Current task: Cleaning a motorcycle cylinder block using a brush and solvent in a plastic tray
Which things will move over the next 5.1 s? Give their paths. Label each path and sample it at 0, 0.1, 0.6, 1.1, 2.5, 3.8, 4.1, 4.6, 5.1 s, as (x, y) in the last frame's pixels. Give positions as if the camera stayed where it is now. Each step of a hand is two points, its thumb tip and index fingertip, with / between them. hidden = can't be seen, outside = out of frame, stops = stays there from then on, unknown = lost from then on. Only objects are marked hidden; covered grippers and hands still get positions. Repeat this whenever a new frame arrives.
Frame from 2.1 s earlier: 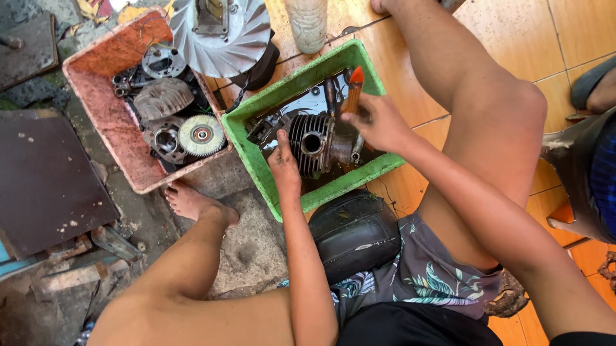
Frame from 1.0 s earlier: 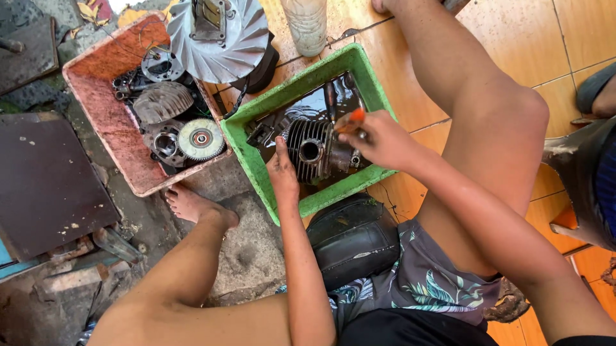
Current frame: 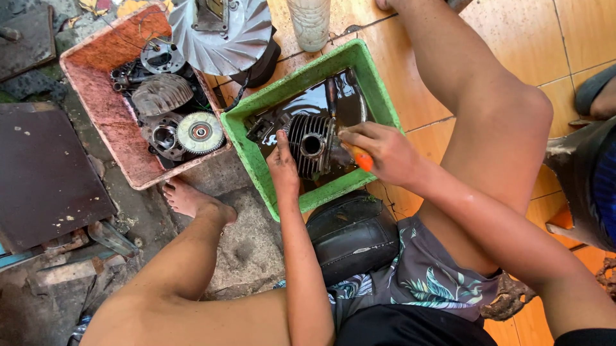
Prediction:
paintbrush with orange-tipped wooden handle: (356, 154) (339, 185) (346, 202) (353, 188) (360, 144) (368, 102) (371, 104) (377, 103) (358, 150)
right hand: (348, 146)/(341, 141) (339, 177)/(333, 173) (333, 198)/(338, 198) (337, 183)/(331, 178) (339, 148)/(343, 144) (345, 112)/(345, 109) (343, 115)/(342, 111) (343, 115)/(342, 110) (337, 162)/(330, 155)

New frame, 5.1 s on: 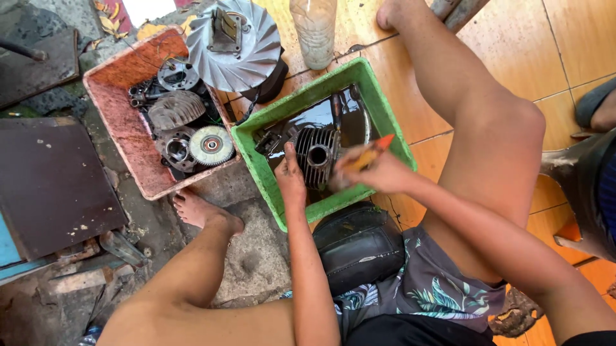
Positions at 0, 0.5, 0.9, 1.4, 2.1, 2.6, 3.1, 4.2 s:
paintbrush with orange-tipped wooden handle: (362, 161) (374, 138) (365, 153) (370, 150) (359, 166) (377, 142) (362, 161) (381, 152)
right hand: (342, 173)/(336, 167) (343, 151)/(341, 145) (343, 163)/(339, 161) (342, 159)/(337, 157) (340, 175)/(336, 173) (350, 153)/(345, 148) (342, 177)/(337, 167) (342, 156)/(338, 147)

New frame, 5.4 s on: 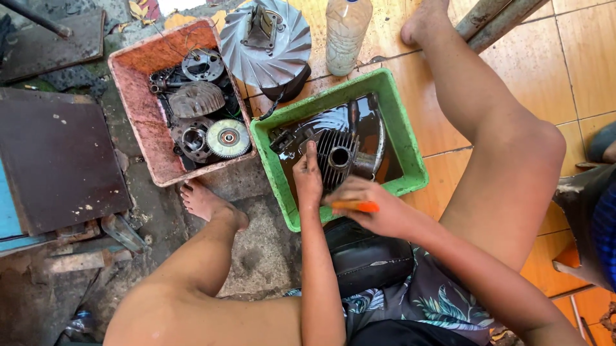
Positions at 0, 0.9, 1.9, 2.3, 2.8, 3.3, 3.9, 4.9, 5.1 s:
paintbrush with orange-tipped wooden handle: (346, 205) (346, 216) (350, 209) (356, 205) (374, 194) (396, 152) (389, 128) (393, 116) (406, 130)
left hand: (312, 149)/(324, 166) (313, 147)/(325, 162) (312, 144)/(324, 155) (314, 150)/(324, 160) (312, 142)/(324, 155) (312, 141)/(324, 157) (311, 143)/(324, 151) stops
right hand: (336, 204)/(335, 203) (335, 215)/(326, 199) (338, 208)/(332, 196) (340, 206)/(333, 190) (356, 199)/(349, 194) (374, 151)/(378, 141) (370, 133)/(368, 124) (375, 118)/(376, 113) (377, 129)/(383, 125)

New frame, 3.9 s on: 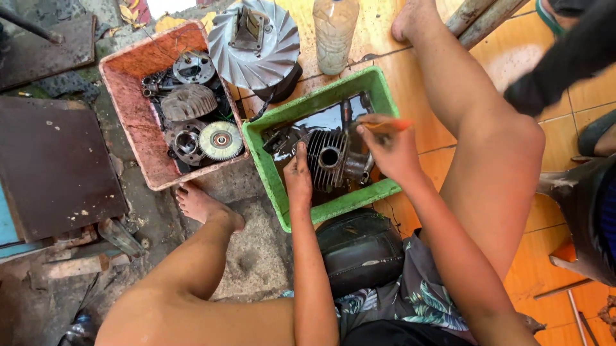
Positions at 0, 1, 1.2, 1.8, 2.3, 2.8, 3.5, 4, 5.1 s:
paintbrush with orange-tipped wooden handle: (378, 128) (382, 116) (396, 129) (395, 133) (397, 131) (391, 147) (387, 144) (393, 149) (387, 158)
left hand: (302, 143)/(316, 151) (302, 143)/(315, 155) (301, 144)/(315, 152) (303, 146)/(316, 154) (302, 143)/(316, 154) (303, 147)/(315, 158) (304, 150)/(314, 160) stops
right hand: (360, 133)/(357, 124) (365, 117)/(366, 112) (367, 128)/(373, 124) (379, 125)/(381, 124) (381, 122)/(378, 128) (373, 143)/(372, 147) (371, 136)/(369, 138) (369, 147)/(367, 146) (361, 159)/(358, 153)

